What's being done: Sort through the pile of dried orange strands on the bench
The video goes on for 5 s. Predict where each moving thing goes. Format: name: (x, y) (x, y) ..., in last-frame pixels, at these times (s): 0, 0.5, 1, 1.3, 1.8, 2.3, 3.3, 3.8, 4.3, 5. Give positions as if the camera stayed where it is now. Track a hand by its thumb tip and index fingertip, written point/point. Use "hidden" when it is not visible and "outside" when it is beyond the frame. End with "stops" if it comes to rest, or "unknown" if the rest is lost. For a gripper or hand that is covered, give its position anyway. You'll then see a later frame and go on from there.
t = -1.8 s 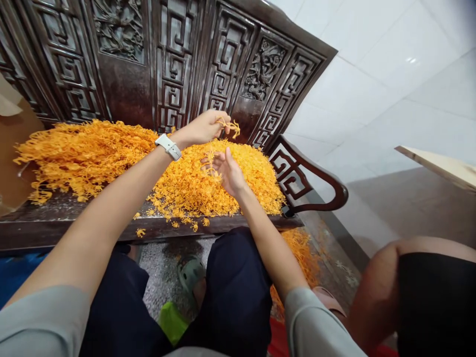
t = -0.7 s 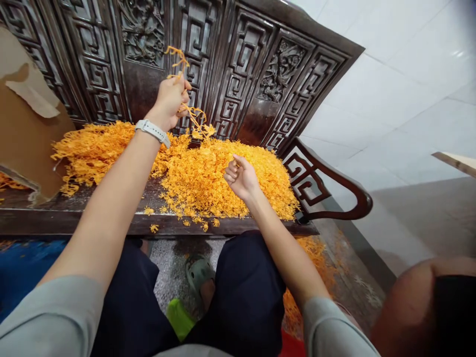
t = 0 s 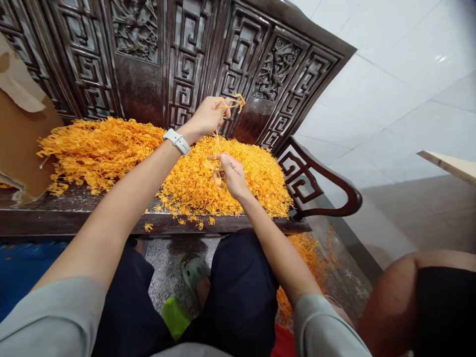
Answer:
orange branched sprig: (223, 119) (152, 98) (187, 98) (214, 111) (198, 125) (163, 101) (207, 116) (188, 123) (173, 111) (218, 133)
left hand: (231, 99)/(223, 113) (141, 76)/(154, 93) (184, 66)/(188, 88) (217, 93)/(213, 108) (199, 107)/(199, 118) (158, 80)/(163, 99) (212, 96)/(206, 106) (182, 121)/(183, 127) (173, 106)/(170, 116) (225, 137)/(218, 138)
right hand: (221, 153)/(214, 160) (180, 291)/(194, 287) (226, 154)/(217, 160) (246, 145)/(219, 148) (211, 162)/(206, 158) (209, 235)/(194, 235) (227, 150)/(220, 157) (186, 209)/(173, 219) (238, 139)/(213, 150) (207, 140)/(207, 143)

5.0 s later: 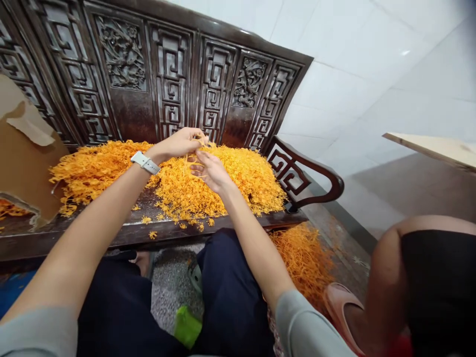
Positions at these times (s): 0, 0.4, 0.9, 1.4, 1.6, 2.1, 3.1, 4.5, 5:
orange branched sprig: (203, 144) (226, 176) (268, 231) (249, 250) hidden hidden hidden hidden hidden
orange branched sprig: hidden hidden hidden hidden hidden hidden hidden (227, 125) (218, 188)
left hand: (209, 146)/(204, 148) (250, 146)/(243, 158) (273, 237)/(279, 214) unknown
right hand: (194, 150)/(196, 153) (232, 186)/(229, 170) (274, 232)/(269, 226) (256, 245)/(251, 249) (213, 229)/(213, 228) (189, 211)/(191, 212) unknown

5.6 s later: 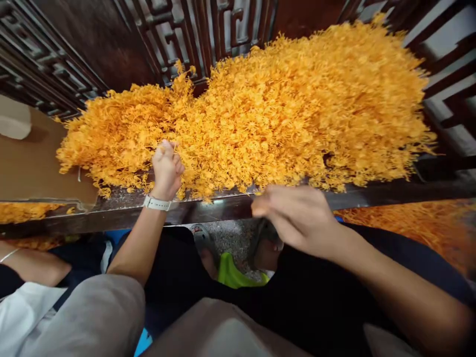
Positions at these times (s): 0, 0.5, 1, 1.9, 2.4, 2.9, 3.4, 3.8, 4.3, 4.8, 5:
orange branched sprig: (186, 169) (232, 202) (220, 185) (216, 185) (177, 162) (205, 180) (184, 167) (203, 197) (185, 165) (217, 175) (203, 186)
left hand: (176, 137)/(183, 148) (221, 158)/(228, 168) (207, 146)/(210, 156) (203, 149)/(204, 157) (156, 134)/(159, 145) (199, 156)/(204, 157) (180, 141)/(182, 144) (208, 160)/(211, 165) (168, 137)/(186, 138) (212, 158)/(224, 151) (204, 156)/(210, 164)
right hand: (258, 207)/(259, 221) (280, 160)/(265, 167) (239, 190)/(235, 207) (225, 207)/(226, 184) (208, 303)/(211, 307) (215, 172)/(219, 172) (211, 232)/(215, 245) (208, 194)/(214, 197) (263, 133)/(241, 156) (215, 173)/(225, 182) (207, 193)/(223, 201)

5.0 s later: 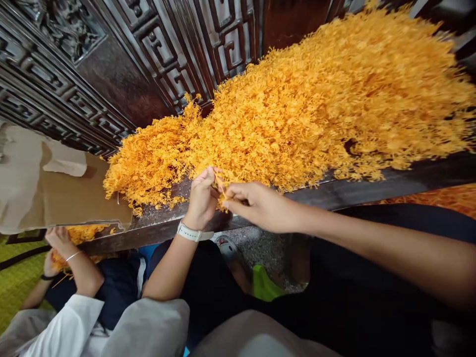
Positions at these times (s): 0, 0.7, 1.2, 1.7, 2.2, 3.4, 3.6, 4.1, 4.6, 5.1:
orange branched sprig: (221, 192) (184, 175) (227, 195) (207, 184) (184, 173) (203, 188) (213, 192) (236, 186) (169, 164) (205, 178)
left hand: (217, 166)/(224, 172) (173, 157)/(175, 160) (217, 168)/(218, 178) (185, 169)/(176, 168) (175, 159)/(180, 158) (209, 180)/(207, 191) (219, 184)/(217, 195) (233, 196)/(231, 205) (177, 153)/(181, 164) (207, 167)/(204, 183)
right hand: (225, 198)/(241, 204) (245, 146)/(234, 158) (220, 188)/(227, 195) (215, 237)/(227, 236) (262, 135)/(259, 142) (255, 218)/(260, 219) (262, 151)/(253, 156) (239, 166)/(255, 168) (248, 341)/(248, 348) (250, 149)/(248, 143)

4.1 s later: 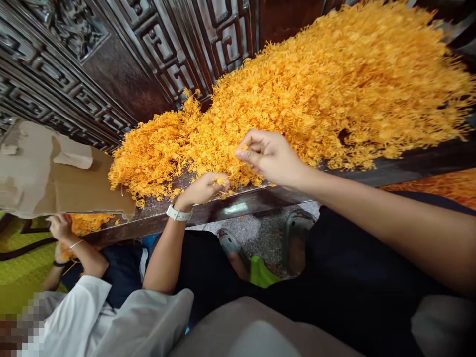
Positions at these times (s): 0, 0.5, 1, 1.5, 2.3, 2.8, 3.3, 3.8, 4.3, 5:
orange branched sprig: (229, 175) (167, 156) (201, 167) (234, 167) (222, 181) (222, 167) (225, 181) (175, 165) (203, 167) (213, 183)
left hand: (227, 184)/(225, 193) (174, 145)/(179, 157) (202, 157)/(199, 172) (236, 173)/(233, 185) (225, 175)/(222, 185) (229, 161)/(229, 162) (224, 160)/(216, 176) (178, 152)/(179, 163) (208, 156)/(209, 169) (222, 173)/(221, 183)
right hand: (229, 153)/(244, 155) (235, 306)/(236, 312) (239, 137)/(240, 134) (230, 139)/(233, 139) (312, 45)/(339, 63) (242, 142)/(256, 145) (222, 168)/(235, 170) (228, 212)/(246, 212) (246, 120)/(248, 108) (251, 99)/(266, 105)

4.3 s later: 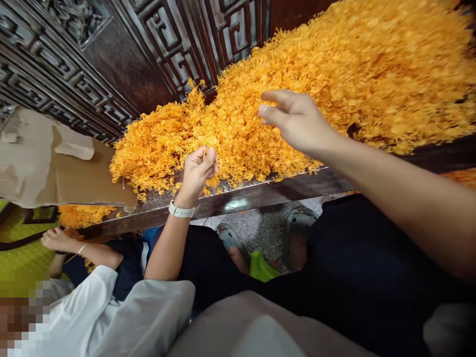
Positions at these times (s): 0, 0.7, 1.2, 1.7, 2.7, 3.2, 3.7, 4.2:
orange branched sprig: (208, 159) (218, 174) (221, 157) (207, 157) (229, 147) (232, 131) (256, 113) (257, 112)
left hand: (214, 146)/(214, 161) (228, 164)/(227, 175) (222, 150)/(227, 152) (204, 142)/(211, 142) (228, 157)/(227, 151) (206, 148)/(207, 144) (208, 154)/(199, 141) (231, 165)/(213, 143)
right hand: (254, 110)/(256, 98) (261, 87)/(277, 93) (239, 127)/(249, 135) (369, 67)/(320, 122) (228, 139)/(247, 149) (254, 116)/(271, 136) (285, 88)/(295, 111) (246, 131)/(249, 139)

